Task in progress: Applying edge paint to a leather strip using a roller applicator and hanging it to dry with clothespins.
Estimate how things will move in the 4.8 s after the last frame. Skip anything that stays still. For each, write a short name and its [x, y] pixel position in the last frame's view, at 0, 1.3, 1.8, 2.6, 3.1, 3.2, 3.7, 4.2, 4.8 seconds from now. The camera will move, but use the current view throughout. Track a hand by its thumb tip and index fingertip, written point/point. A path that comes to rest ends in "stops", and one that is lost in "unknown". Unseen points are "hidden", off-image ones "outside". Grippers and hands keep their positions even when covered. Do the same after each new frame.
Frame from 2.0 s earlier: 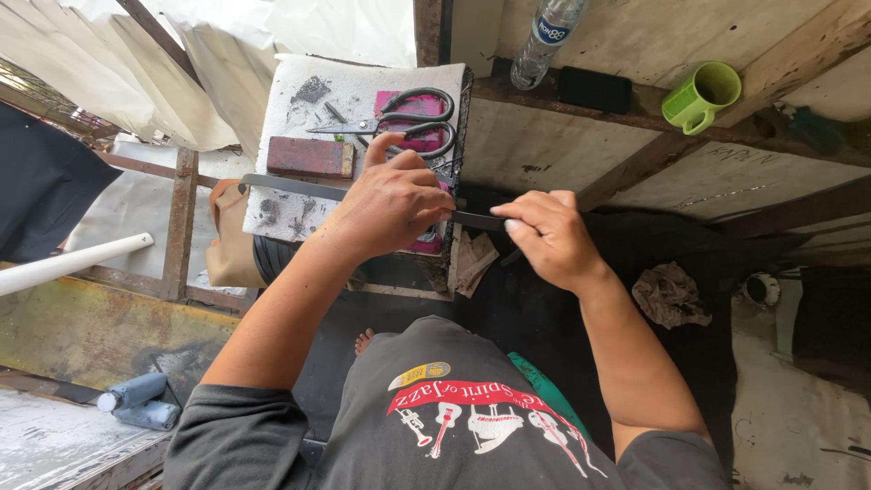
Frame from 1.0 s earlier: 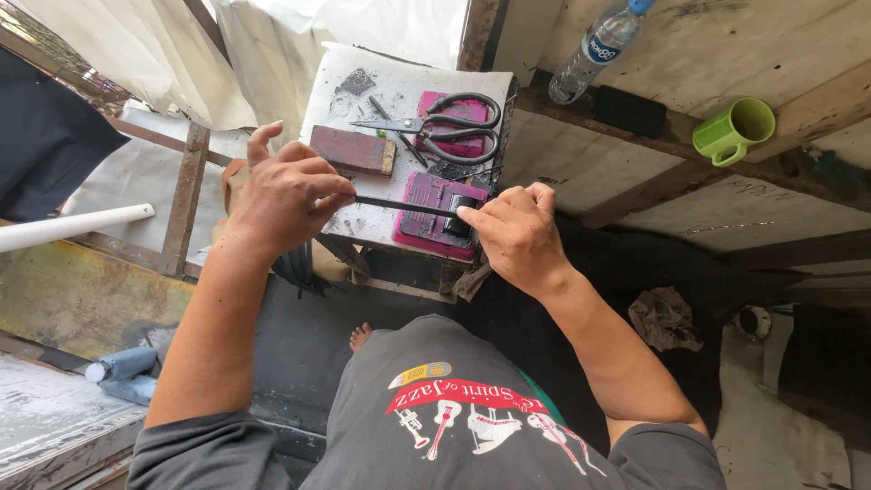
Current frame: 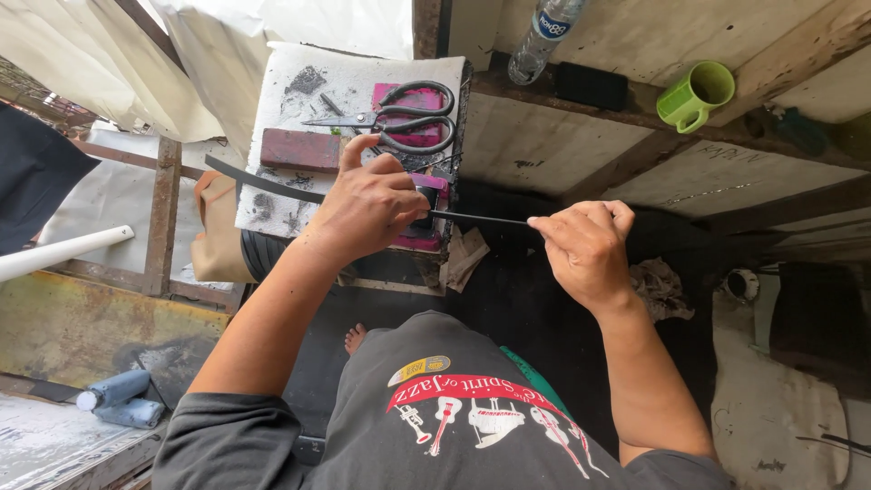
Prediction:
black leather strip: [479, 219] [393, 203] [376, 204] [480, 217] [496, 220] [492, 220] [438, 210] [374, 199] [407, 207]
left hand: [418, 207]/[420, 208] [322, 191]/[325, 186] [313, 190]/[313, 190] [418, 203]/[417, 206] [436, 205]/[435, 203] [439, 204]/[440, 202] [401, 201]/[402, 194] [314, 189]/[316, 187] [355, 194]/[351, 197]
right hand: [549, 226]/[535, 226] [463, 211]/[449, 206] [454, 208]/[434, 210] [552, 224]/[536, 227] [554, 217]/[542, 214] [543, 214]/[528, 211] [476, 215]/[460, 210] [442, 206]/[428, 203] [478, 210]/[461, 213]

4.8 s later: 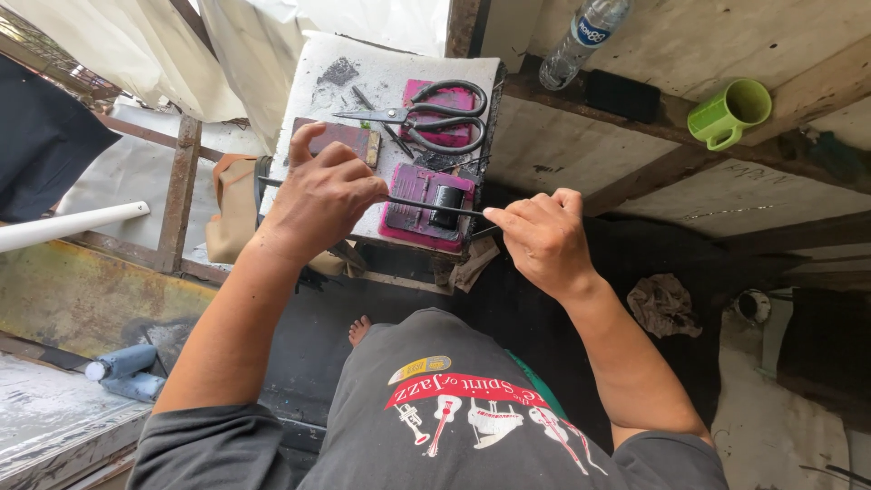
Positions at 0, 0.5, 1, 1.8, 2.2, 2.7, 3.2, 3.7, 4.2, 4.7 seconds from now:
black leather strip: [435, 207] [498, 219] [521, 231] [442, 202] [408, 199] [460, 210] [483, 218] [498, 220] [523, 227] [570, 251]
left hand: [384, 189]/[380, 192] [440, 198]/[437, 202] [474, 205]/[474, 201] [397, 188]/[399, 184] [366, 186]/[370, 184] [419, 198]/[420, 198] [426, 202]/[427, 203] [430, 203]/[436, 204] [447, 210]/[456, 211] [500, 229]/[504, 226]
right hand: [506, 216]/[490, 217] [563, 231]/[546, 231] [556, 224]/[541, 215] [496, 212]/[482, 210] [467, 207]/[448, 207] [518, 218]/[499, 219] [547, 229]/[528, 230] [571, 235]/[551, 236] [595, 243]/[576, 243] [632, 262]/[621, 252]

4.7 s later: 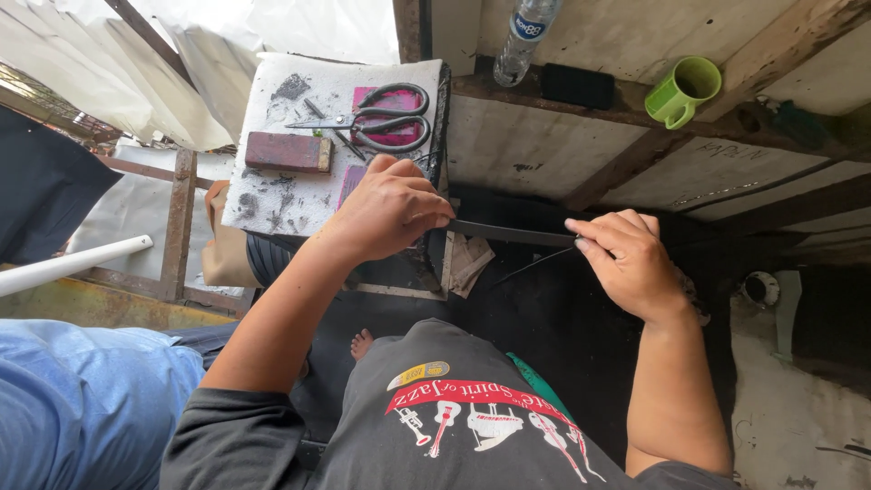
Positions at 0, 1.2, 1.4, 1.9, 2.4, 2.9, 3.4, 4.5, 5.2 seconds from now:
black leather strip: [517, 235] [621, 235] [622, 239] [599, 283] [546, 322] [483, 341] [418, 353] [335, 403] [266, 355]
left hand: [445, 219]/[449, 216] [513, 236]/[520, 234] [505, 236]/[512, 234] [488, 275]/[492, 267] [446, 322]/[453, 287] [393, 353]/[399, 309] [320, 376]/[328, 329] [83, 482]/[196, 389] [203, 486]/[218, 446]
right hand: [582, 242]/[568, 233] [654, 250]/[648, 240] [653, 254]/[645, 243] [640, 288]/[630, 277] [582, 320]/[567, 310] [520, 329]/[504, 323] [466, 333]/[450, 330] [402, 355]/[385, 358] [302, 368]/[287, 365]

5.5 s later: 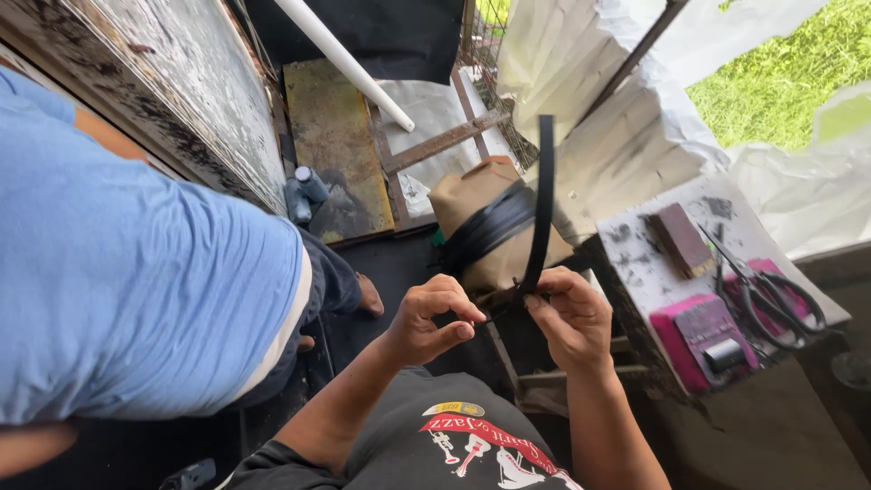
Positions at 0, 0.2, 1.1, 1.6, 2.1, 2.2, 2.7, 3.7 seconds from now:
black leather strip: [533, 269] [513, 214] outside outside outside outside outside outside
left hand: [475, 329]/[481, 319] [434, 281]/[443, 276] [345, 191]/[348, 190] [267, 129]/[270, 128] outside outside outside outside
right hand: [529, 296]/[531, 286] [509, 238]/[514, 222] outside outside outside outside outside outside

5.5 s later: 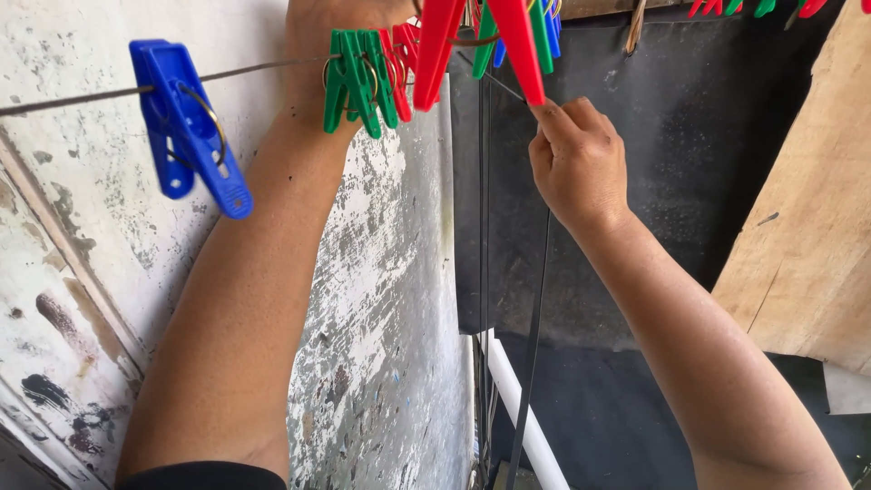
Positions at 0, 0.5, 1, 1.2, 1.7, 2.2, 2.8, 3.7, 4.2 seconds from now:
black leather strip: [542, 286] [532, 285] [508, 282] [494, 277] [469, 279] [469, 280] [472, 280] [475, 270] [475, 270]
right hand: [556, 127]/[532, 101] [536, 128]/[516, 97] [499, 146]/[475, 112] [479, 147]/[462, 108] [467, 143]/[461, 97] [469, 139]/[467, 98] [465, 145]/[469, 102] outside outside

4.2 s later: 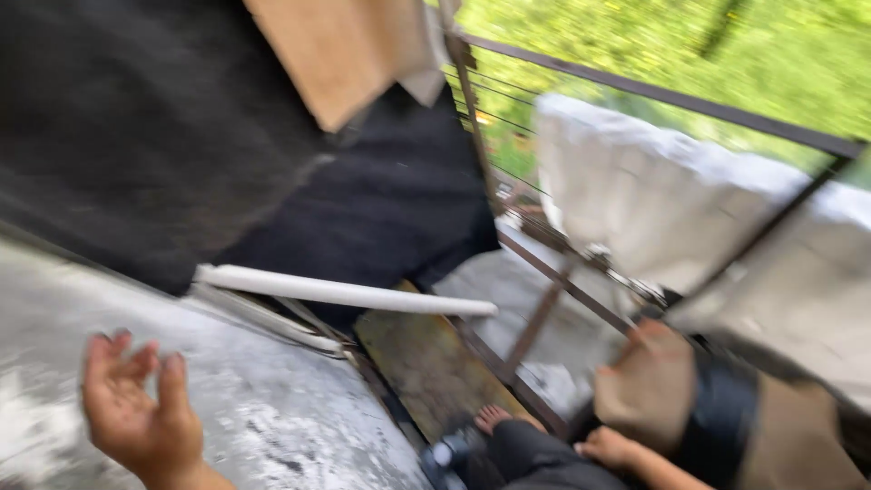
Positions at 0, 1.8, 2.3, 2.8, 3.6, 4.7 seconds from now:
black leather strip: hidden [694, 357] [755, 443] outside outside outside
right hand: [571, 444]/[590, 454] [686, 403]/[695, 402] outside/[769, 489] outside outside unknown

